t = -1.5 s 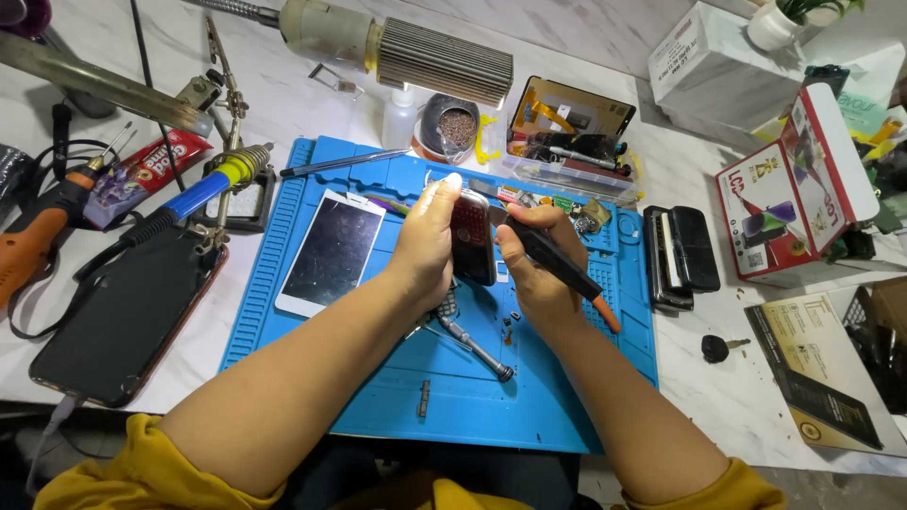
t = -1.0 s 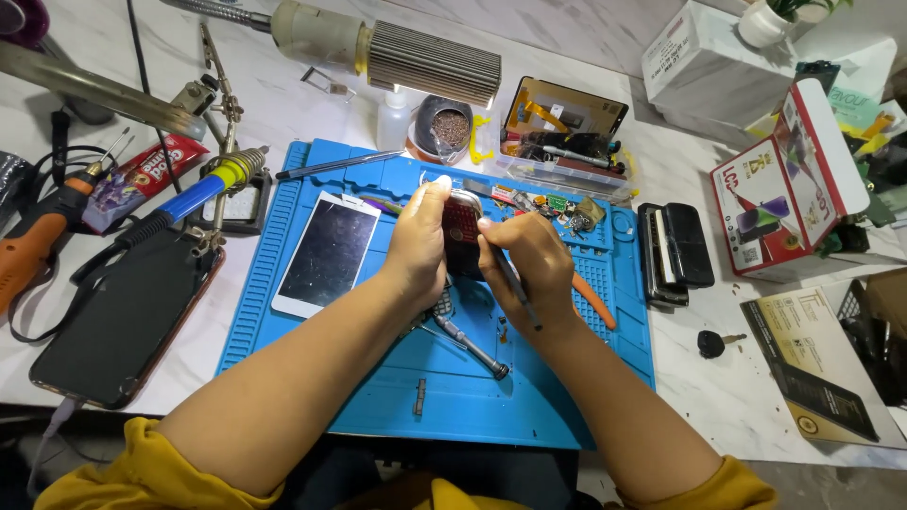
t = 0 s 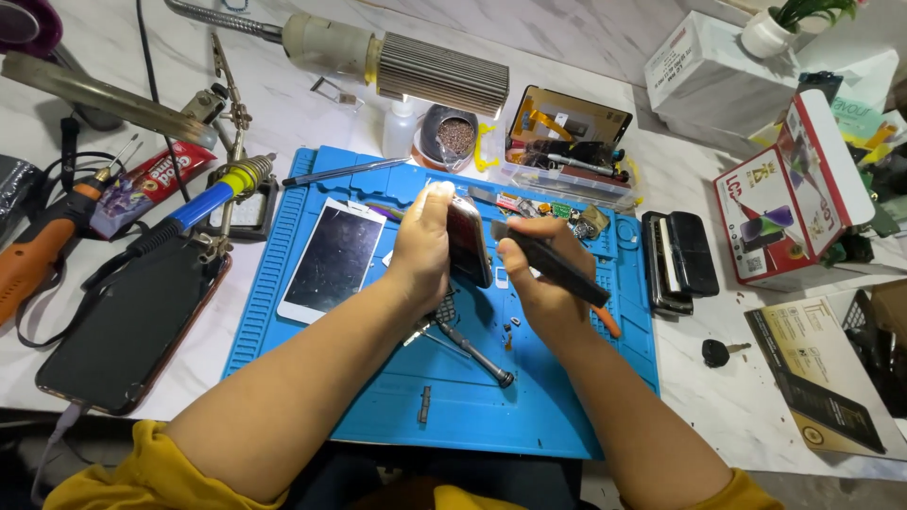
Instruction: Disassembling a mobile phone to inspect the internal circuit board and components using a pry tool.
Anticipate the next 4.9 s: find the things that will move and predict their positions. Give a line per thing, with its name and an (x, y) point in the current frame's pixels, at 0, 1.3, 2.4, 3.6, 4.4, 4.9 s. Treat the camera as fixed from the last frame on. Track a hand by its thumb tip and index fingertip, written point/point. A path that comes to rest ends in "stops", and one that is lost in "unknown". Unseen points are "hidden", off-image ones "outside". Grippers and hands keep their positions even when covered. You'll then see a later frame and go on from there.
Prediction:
red and black keypad phone: (468, 244) (489, 251) (468, 239) (474, 235) (472, 244) (471, 247)
black-handled pry tool: (551, 265) (546, 306) (511, 288) (514, 297) (544, 265) (539, 266)
left hand: (451, 184)/(455, 207) (476, 201)/(479, 224) (463, 187)/(454, 207) (490, 206)/(489, 200) (479, 194)/(479, 198) (478, 192)/(478, 197)
right hand: (507, 239)/(513, 224) (520, 246)/(508, 247) (483, 248)/(487, 247) (484, 254)/(486, 248) (503, 235)/(513, 224) (490, 243)/(495, 233)

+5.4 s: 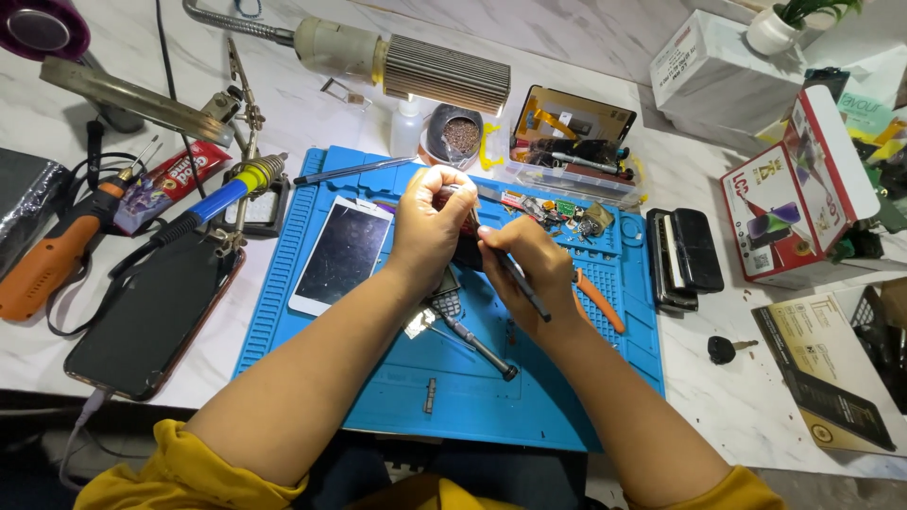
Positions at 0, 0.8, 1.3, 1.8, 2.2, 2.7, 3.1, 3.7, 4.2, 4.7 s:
red and black keypad phone: (466, 239) (462, 231) (467, 230) (471, 242) (471, 250) (470, 255) (470, 240) (471, 250) (482, 246) (486, 249)
black-handled pry tool: (520, 280) (530, 268) (530, 256) (565, 226) (568, 229) (564, 228) (567, 231) (563, 224) (563, 243) (558, 246)
left hand: (477, 193)/(475, 195) (466, 185)/(466, 187) (472, 186)/(471, 187) (507, 205)/(491, 202) (512, 221)/(506, 225) (513, 229)/(506, 233) (520, 246)/(507, 245) (512, 214)/(508, 217) (492, 193)/(488, 199) (499, 195)/(497, 199)
right hand: (479, 244)/(478, 239) (488, 246)/(491, 242) (494, 228)/(501, 219) (549, 212)/(533, 199) (550, 218)/(531, 212) (557, 218)/(536, 213) (563, 222)/(543, 220) (569, 214)/(541, 202) (509, 229)/(521, 214) (505, 228)/(518, 218)

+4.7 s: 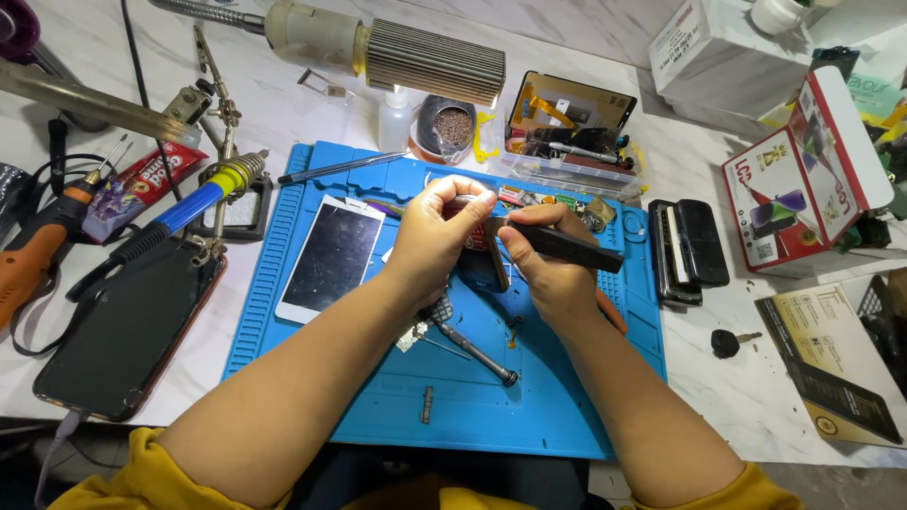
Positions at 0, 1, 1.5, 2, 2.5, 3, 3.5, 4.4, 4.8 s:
black-handled pry tool: (558, 245) (562, 250) (572, 251) (557, 260) (546, 260) (510, 299) (541, 266) (540, 264) (548, 257)
left hand: (494, 192)/(492, 196) (455, 180)/(490, 186) (479, 191)/(516, 194) (465, 189)/(500, 197) (444, 179)/(478, 192) (444, 180)/(473, 196) (443, 176)/(473, 193) stops
right hand: (501, 227)/(516, 216) (508, 226)/(525, 218) (523, 225)/(543, 213) (505, 230)/(522, 221) (497, 237)/(508, 230) (488, 246)/(482, 251) (496, 245)/(501, 239) (489, 242)/(497, 231) (497, 244)/(505, 234)

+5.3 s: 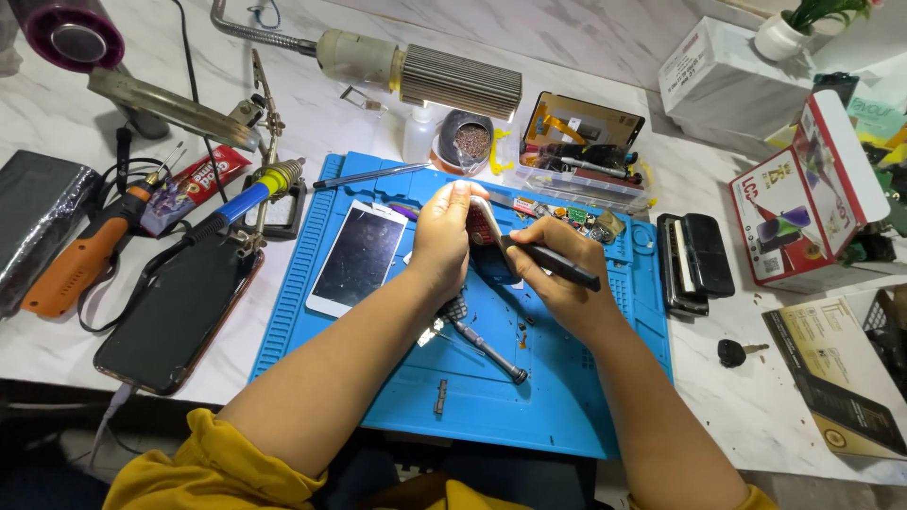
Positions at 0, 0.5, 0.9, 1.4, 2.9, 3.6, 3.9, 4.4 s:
black-handled pry tool: (556, 264) (561, 265) (562, 265) (533, 281) (565, 255) (544, 284) (523, 292) (537, 278)
left hand: (460, 182)/(485, 195) (463, 180)/(487, 195) (472, 182)/(493, 197) (502, 211)/(494, 203) (489, 188)/(473, 191) (487, 184)/(470, 189) (484, 188)/(467, 190) (491, 190)/(474, 190)

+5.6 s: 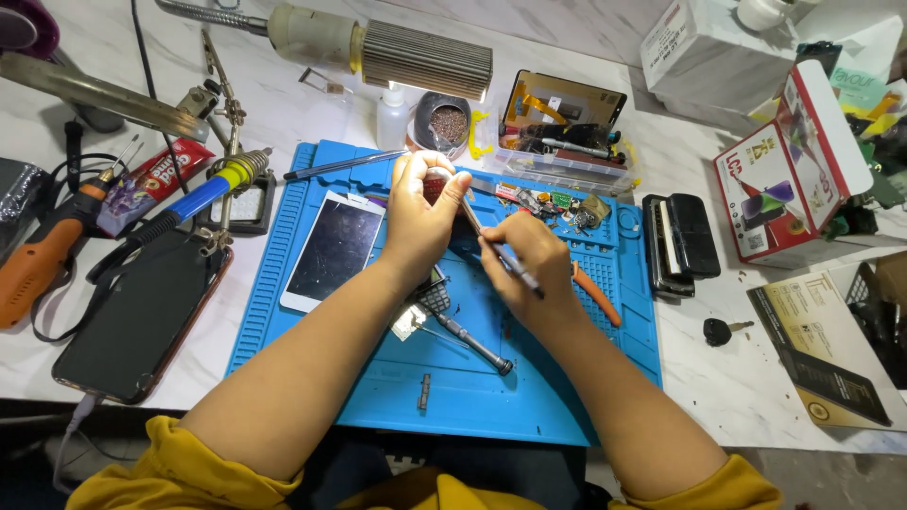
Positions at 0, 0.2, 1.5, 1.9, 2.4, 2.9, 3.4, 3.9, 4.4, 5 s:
red and black keypad phone: (458, 215) (459, 217) (446, 199) (453, 201) (467, 215) (471, 219) (472, 216) (473, 217) (473, 220) (509, 215)
black-handled pry tool: (513, 265) (536, 244) (542, 282) (571, 241) (575, 243) (568, 267) (570, 267) (564, 279) (589, 253) (647, 230)
left hand: (467, 175)/(449, 173) (475, 190)/(453, 178) (434, 156)/(419, 154) (427, 153)/(421, 163) (437, 163)/(431, 172) (445, 168)/(440, 180) (448, 161)/(447, 181) (447, 162)/(438, 178) (444, 171)/(432, 185) (499, 190)/(490, 190)
right hand: (482, 235)/(487, 241) (487, 236)/(493, 230) (495, 240)/(494, 240) (515, 229)/(527, 213) (522, 226)/(534, 205) (521, 231)/(535, 220) (524, 227)/(536, 220) (523, 232)/(533, 229) (537, 222)/(549, 218) (590, 197)/(603, 197)

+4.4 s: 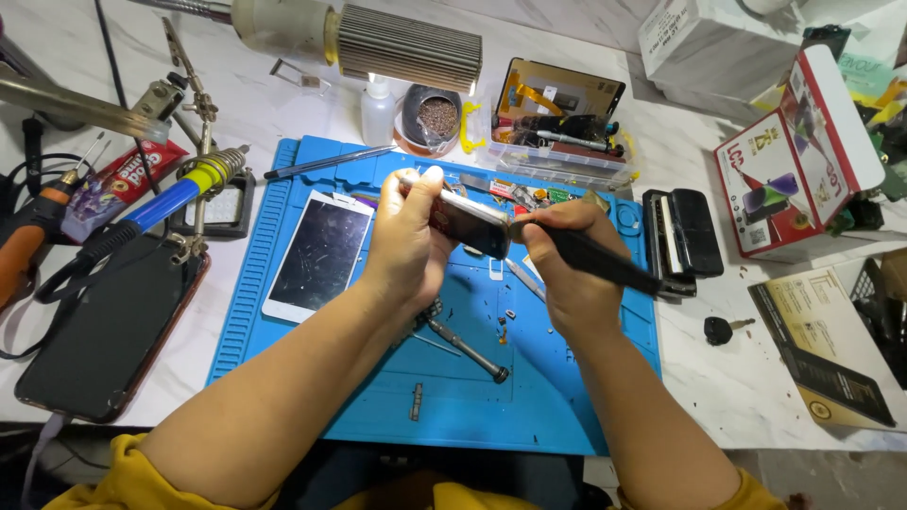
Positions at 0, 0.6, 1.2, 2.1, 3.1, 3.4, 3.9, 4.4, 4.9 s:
red and black keypad phone: (465, 220) (503, 215) (500, 242) (502, 258) (496, 248) (502, 251) (494, 244) (501, 240) (494, 233)
black-handled pry tool: (588, 256) (650, 231) (585, 254) (591, 252) (579, 275) (587, 279) (557, 289) (597, 238) (586, 280)
left hand: (433, 168)/(420, 183) (492, 190)/(482, 188) (489, 263)/(499, 213) (501, 276)/(503, 232) (513, 267)/(498, 223) (514, 277)/(503, 229) (511, 259)/(498, 216) (517, 259)/(521, 199) (510, 246)/(511, 195)
right hand: (533, 224)/(545, 219) (589, 196)/(603, 196) (544, 223)/(532, 214) (527, 239)/(529, 238) (519, 241)/(519, 231) (529, 249)/(532, 250) (516, 238)/(514, 236) (543, 217)/(545, 206) (538, 232)/(546, 221)

